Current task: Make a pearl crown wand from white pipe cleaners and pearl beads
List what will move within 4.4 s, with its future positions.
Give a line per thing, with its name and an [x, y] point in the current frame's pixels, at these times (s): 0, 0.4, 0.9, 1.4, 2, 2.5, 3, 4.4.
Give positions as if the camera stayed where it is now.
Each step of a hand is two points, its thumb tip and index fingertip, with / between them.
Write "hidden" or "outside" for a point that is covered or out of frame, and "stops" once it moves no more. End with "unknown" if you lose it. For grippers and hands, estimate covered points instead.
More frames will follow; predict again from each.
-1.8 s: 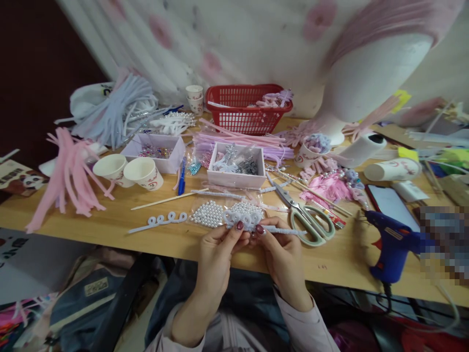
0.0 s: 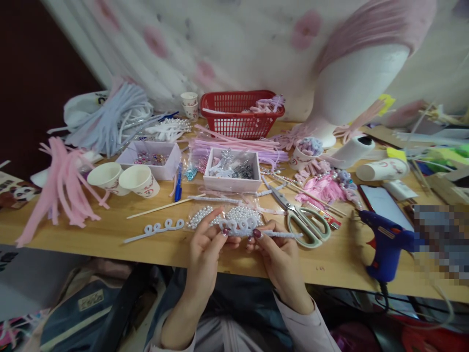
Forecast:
looped white pipe cleaner: [251, 232] [250, 233] [251, 240] [250, 246] [251, 246] [252, 237] [250, 235] [247, 235]
left hand: [229, 229]/[222, 214] [231, 223]/[230, 222] [227, 247]/[237, 238] [225, 249]/[236, 251] [228, 251]/[239, 251] [226, 223]/[223, 218] [235, 234]/[231, 236] [217, 240]/[210, 236]
right hand: [257, 231]/[259, 236] [255, 233]/[258, 237] [254, 237]/[260, 243] [252, 241]/[258, 246] [256, 242]/[262, 245] [259, 235]/[263, 239] [254, 235]/[258, 238] [255, 237]/[260, 238]

